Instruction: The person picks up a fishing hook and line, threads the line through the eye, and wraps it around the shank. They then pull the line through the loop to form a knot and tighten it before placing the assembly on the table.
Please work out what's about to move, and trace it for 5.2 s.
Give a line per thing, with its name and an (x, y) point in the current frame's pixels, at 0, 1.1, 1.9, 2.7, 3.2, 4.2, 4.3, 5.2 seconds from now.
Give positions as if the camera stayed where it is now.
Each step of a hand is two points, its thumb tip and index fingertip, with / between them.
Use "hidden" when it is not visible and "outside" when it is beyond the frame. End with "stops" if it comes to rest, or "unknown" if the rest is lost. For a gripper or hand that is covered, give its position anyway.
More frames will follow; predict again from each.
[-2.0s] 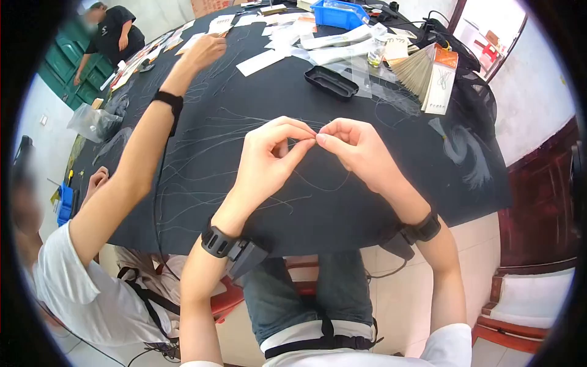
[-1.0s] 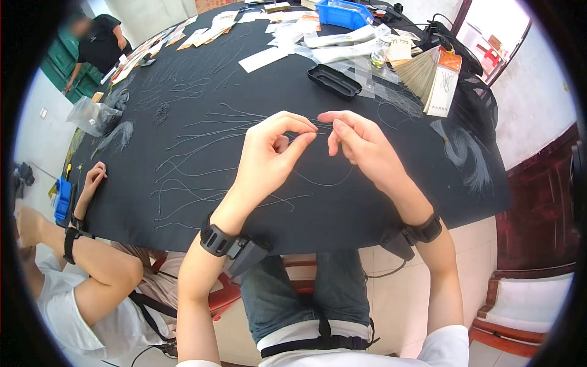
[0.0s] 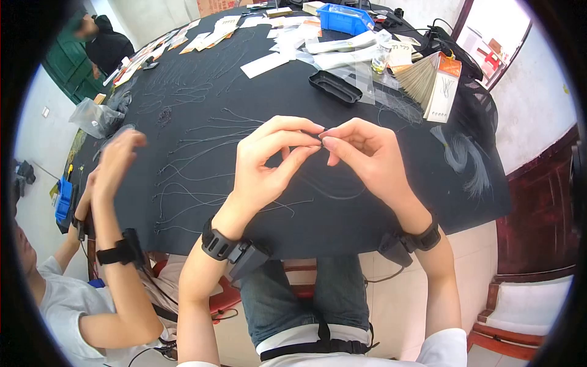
right hand: (329, 143)/(323, 140) (328, 150)/(326, 147) (330, 149)/(334, 151) stops

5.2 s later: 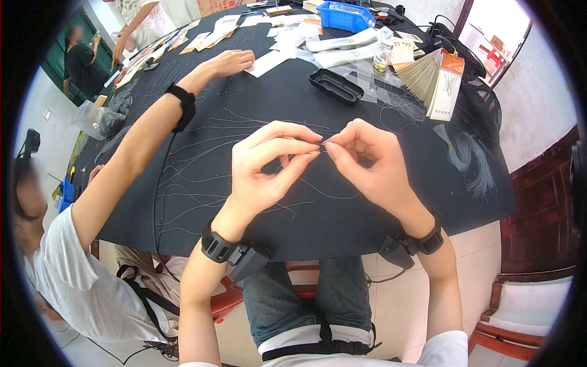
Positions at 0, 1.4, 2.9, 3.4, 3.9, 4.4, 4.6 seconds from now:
right hand: (329, 150)/(334, 152) (324, 156)/(332, 157) (326, 144)/(331, 150) (329, 137)/(334, 142) (326, 140)/(333, 146) (324, 154)/(330, 158) (328, 142)/(330, 151)

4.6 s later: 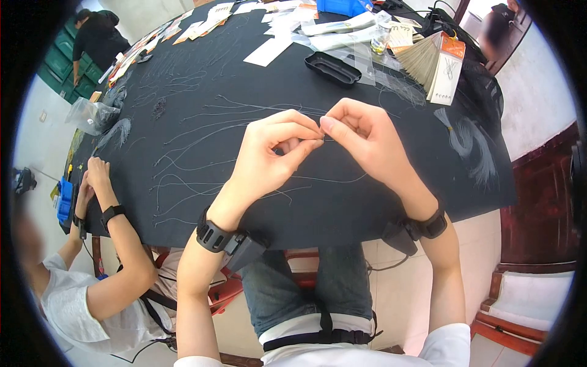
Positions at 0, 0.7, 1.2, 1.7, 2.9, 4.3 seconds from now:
thin gray fishing line: (338, 181) (329, 173) (311, 165) (321, 156) (338, 121) (317, 183)
small fishing hook: (324, 138) (315, 122) (309, 119) (315, 131) (294, 107) (304, 120)
left hand: (314, 142)/(318, 138) (306, 129)/(309, 125) (298, 126)/(303, 120) (305, 132)/(309, 127) (285, 109)/(289, 107) (299, 122)/(301, 121)
right hand: (324, 123)/(327, 132) (319, 129)/(325, 134) (314, 147)/(322, 147) (324, 132)/(325, 136) (385, 80)/(377, 81) (322, 111)/(317, 117)

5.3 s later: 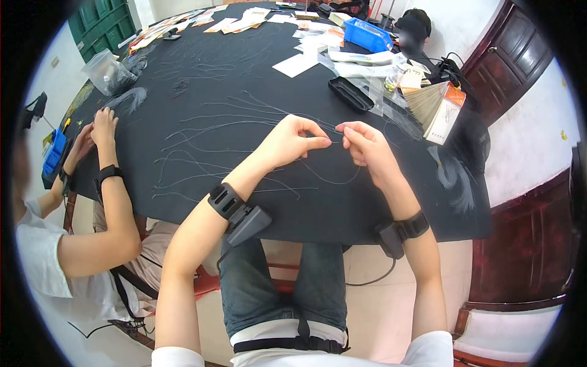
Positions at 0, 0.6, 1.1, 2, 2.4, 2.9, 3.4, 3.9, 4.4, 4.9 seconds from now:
thin gray fishing line: (338, 183) (338, 188) (338, 189) (337, 189) (338, 190) (335, 179) (337, 179) (333, 178) (339, 174) (327, 168)
small fishing hook: (332, 142) (330, 135) (332, 135) (334, 136) (332, 137) (333, 137) (330, 153) (329, 133) (337, 158) (322, 135)
left hand: (330, 143)/(328, 143) (326, 135)/(324, 136) (328, 137)/(327, 138) (330, 137)/(330, 138) (329, 137)/(328, 139) (329, 136)/(331, 138) (327, 152)/(327, 153) (326, 133)/(327, 135) (332, 154)/(333, 156) (318, 134)/(318, 137)
right hand: (347, 129)/(339, 130) (338, 136)/(333, 127) (337, 136)/(332, 128) (338, 135)/(333, 129) (336, 137)/(331, 130) (340, 139)/(334, 131) (343, 133)/(336, 126) (332, 144)/(331, 138) (342, 135)/(340, 131) (336, 145)/(335, 142)

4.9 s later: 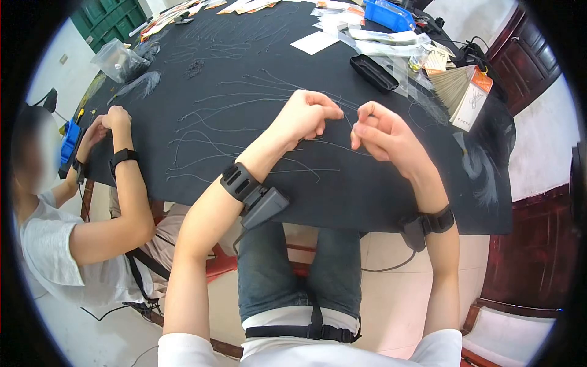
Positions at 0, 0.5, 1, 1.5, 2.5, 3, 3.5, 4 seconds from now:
thin gray fishing line: (349, 150) (352, 145) (362, 138) (342, 140) (366, 137) (363, 135) (368, 131) (352, 145)
small fishing hook: (344, 114) (358, 120) (350, 132) (344, 100) (353, 133) (347, 101) (352, 120) (354, 112)
left hand: (339, 113)/(340, 116) (352, 116)/(355, 120) (347, 134)/(345, 135) (338, 97)/(340, 101) (348, 130)/(350, 132) (341, 100)/(344, 104) (350, 120)/(349, 121) (350, 112)/(349, 113)
right hand: (359, 125)/(358, 122) (362, 126)/(361, 122) (387, 99)/(382, 96) (356, 134)/(352, 131) (385, 102)/(379, 94) (386, 101)/(377, 103) (399, 92)/(383, 95) (362, 112)/(353, 125)

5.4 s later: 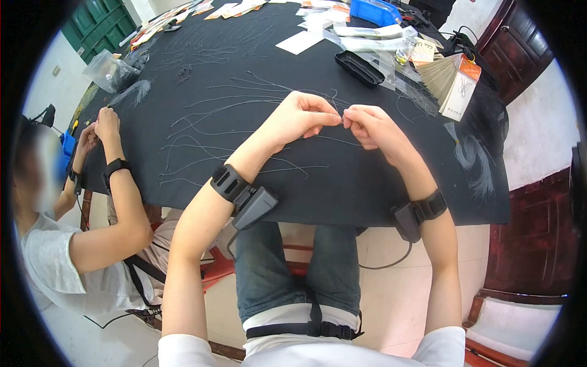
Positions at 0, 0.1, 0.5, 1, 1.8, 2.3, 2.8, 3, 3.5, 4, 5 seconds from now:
thin gray fishing line: (339, 140) (342, 140) (323, 138) (346, 140) (341, 132) (348, 125) (357, 121) (357, 122) (352, 121) (328, 129) (331, 130)
small fishing hook: (342, 119) (343, 128) (336, 107) (339, 132) (336, 115) (337, 117) (330, 116) (322, 129) (306, 131) (330, 106) (339, 114)
left hand: (338, 119)/(339, 121) (339, 126)/(340, 127) (330, 108)/(333, 108) (335, 131)/(335, 132) (333, 116)/(331, 117) (333, 117)/(331, 119) (328, 115)/(327, 118) (319, 123)/(319, 126) (303, 125)/(303, 127) (327, 106)/(327, 108) (331, 115)/(331, 115)
right hand: (347, 111)/(346, 126) (347, 110)/(347, 126) (334, 126)/(336, 142) (350, 109)/(353, 125) (359, 97)/(352, 112) (383, 84)/(369, 90) (400, 86)/(389, 90) (403, 86)/(395, 90) (408, 85)/(401, 89) (343, 107)/(337, 120) (345, 108)/(345, 123)

